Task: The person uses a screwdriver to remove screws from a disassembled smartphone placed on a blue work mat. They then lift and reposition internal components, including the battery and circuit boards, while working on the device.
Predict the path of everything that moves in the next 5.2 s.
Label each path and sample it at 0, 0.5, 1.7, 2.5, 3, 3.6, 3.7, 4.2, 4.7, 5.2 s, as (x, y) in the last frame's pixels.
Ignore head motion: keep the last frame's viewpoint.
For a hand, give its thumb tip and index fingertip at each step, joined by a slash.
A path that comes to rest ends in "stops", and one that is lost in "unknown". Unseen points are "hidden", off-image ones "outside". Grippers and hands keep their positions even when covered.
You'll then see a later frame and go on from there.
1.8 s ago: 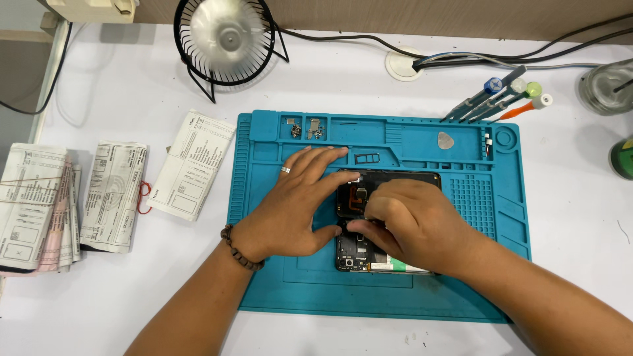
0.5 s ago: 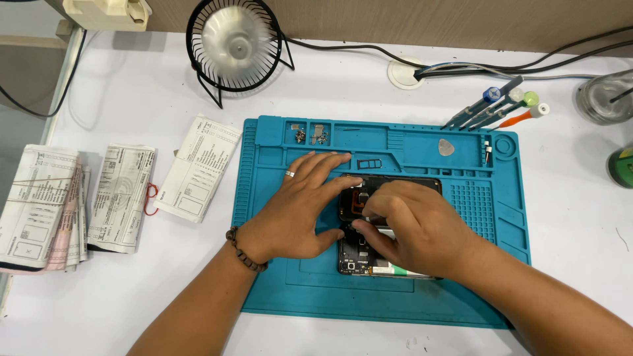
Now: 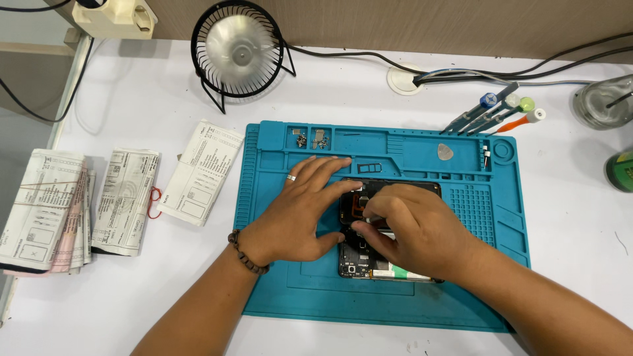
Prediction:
dark precision screwdriver: (367, 222) (368, 220) (389, 207) (416, 192) (414, 200) (364, 228) (363, 228) (357, 233) (348, 233) hidden
left hand: (345, 240)/(361, 185) (345, 240)/(360, 186) (344, 224)/(358, 186) (376, 217)/(372, 214) (349, 200)/(358, 193) (337, 224)/(360, 182) (337, 224)/(360, 183) (340, 227)/(359, 185) (342, 227)/(359, 185) (347, 230)/(361, 185)
right hand: (355, 227)/(372, 214) (355, 226)/(371, 210) (381, 210)/(393, 194) (406, 186)/(425, 177) (405, 196)/(426, 181) (360, 227)/(361, 218) (358, 228)/(361, 219) (350, 232)/(352, 230) (351, 237)/(349, 237) (350, 252)/(355, 238)

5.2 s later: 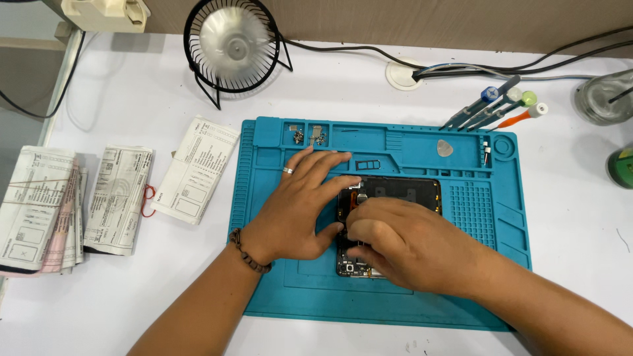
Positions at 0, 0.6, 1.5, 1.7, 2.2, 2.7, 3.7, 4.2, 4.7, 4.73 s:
right hand: (349, 250)/(354, 235) (361, 244)/(360, 247) (342, 259)/(352, 227) (347, 237)/(362, 231) (341, 257)/(357, 226) (351, 246)/(356, 235) (350, 237)/(363, 232) (343, 248)/(363, 229) (347, 255)/(358, 224) (345, 252)/(360, 225)

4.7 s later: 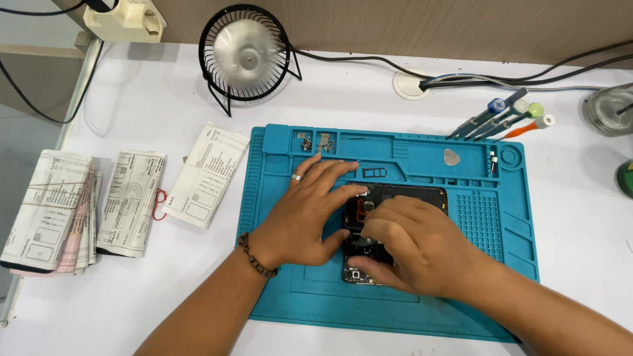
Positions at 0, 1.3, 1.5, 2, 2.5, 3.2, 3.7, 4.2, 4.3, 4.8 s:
dark precision screwdriver: (364, 241) (390, 221) (398, 211) (427, 195) (396, 240) (362, 254) hidden hidden hidden hidden
left hand: (351, 233)/(366, 192) (352, 230)/(365, 205) (373, 234)/(373, 219) (377, 220)/(378, 221) (355, 201)/(349, 203) (350, 207)/(351, 192) (350, 248)/(363, 188) (348, 248)/(362, 191) (349, 252)/(363, 191) (350, 253)/(365, 191)
right hand: (352, 260)/(366, 233) (386, 225)/(398, 209) (391, 217)/(405, 199) (424, 196)/(445, 179) (392, 240)/(402, 229) (361, 255)/(368, 245) (347, 265)/(362, 268) (349, 279)/(356, 265) (345, 288)/(359, 262) (360, 268)/(362, 266)

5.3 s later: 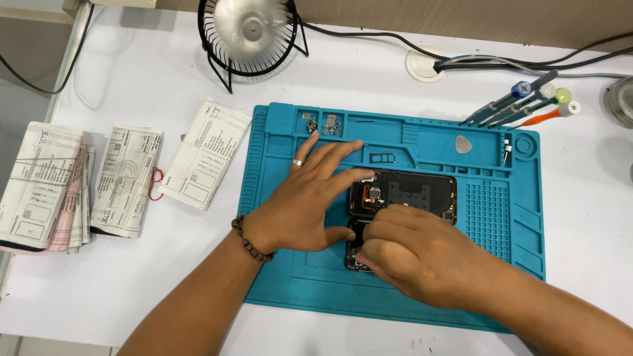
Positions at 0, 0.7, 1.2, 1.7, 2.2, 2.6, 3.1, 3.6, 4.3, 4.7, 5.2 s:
dark precision screwdriver: hidden hidden hidden hidden hidden hidden hidden hidden hidden (368, 249) (423, 193)
left hand: (355, 240)/(372, 176) (355, 241)/(372, 177) (355, 241)/(372, 177) (356, 241)/(373, 176) (357, 241)/(372, 177) (354, 241)/(372, 177) (354, 240)/(373, 177) (353, 240)/(373, 177) (353, 241)/(372, 178) (354, 241)/(372, 178) (372, 211)/(379, 188)
right hand: (358, 255)/(373, 253) (359, 257)/(367, 256) (355, 256)/(374, 251) (355, 272)/(373, 251) (367, 254)/(376, 255) (358, 254)/(373, 248) (351, 261)/(380, 253) (360, 269)/(371, 246) (354, 278)/(376, 248) (369, 253)/(376, 249) (422, 196)/(440, 184)

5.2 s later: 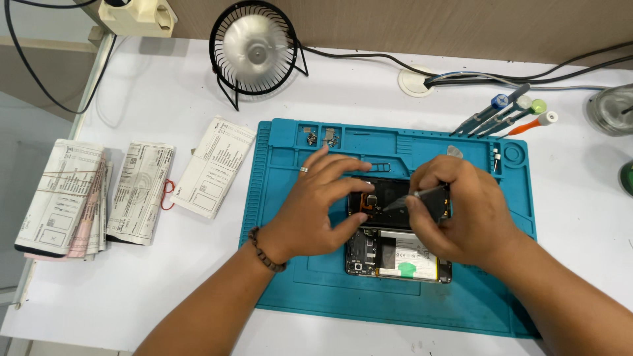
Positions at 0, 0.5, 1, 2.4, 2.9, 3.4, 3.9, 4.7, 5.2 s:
dark precision screwdriver: (413, 197) (421, 194) (404, 252) (372, 273) (372, 274) (365, 278) (368, 277) (367, 280) (371, 274)
left hand: (367, 215)/(373, 193) (382, 212)/(380, 212) (367, 227)/(373, 193) (359, 242)/(369, 193) stops
right hand: (413, 200)/(429, 188) (419, 197)/(438, 185) (405, 255)/(419, 247) (364, 285)/(386, 277) (363, 280)/(390, 287) (367, 295)/(370, 287) (368, 289)/(374, 285) (376, 296)/(369, 287) (363, 282)/(384, 285)

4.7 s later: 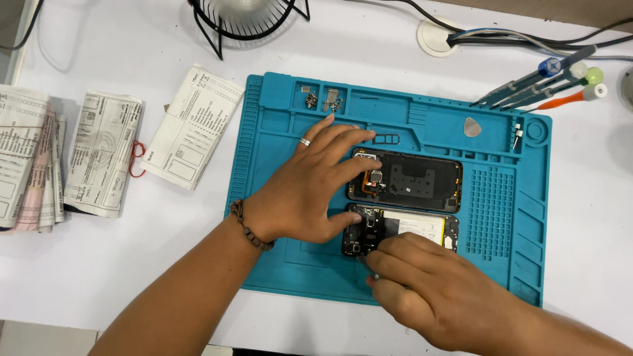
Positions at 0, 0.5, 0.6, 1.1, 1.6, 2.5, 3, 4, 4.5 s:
right hand: (380, 288)/(371, 276) (366, 272)/(392, 278) (372, 280)/(381, 277) (363, 278)/(394, 276) (385, 285)/(392, 288) (363, 303)/(391, 279) (383, 284)/(386, 285) (365, 280)/(389, 276) (371, 294)/(387, 282)

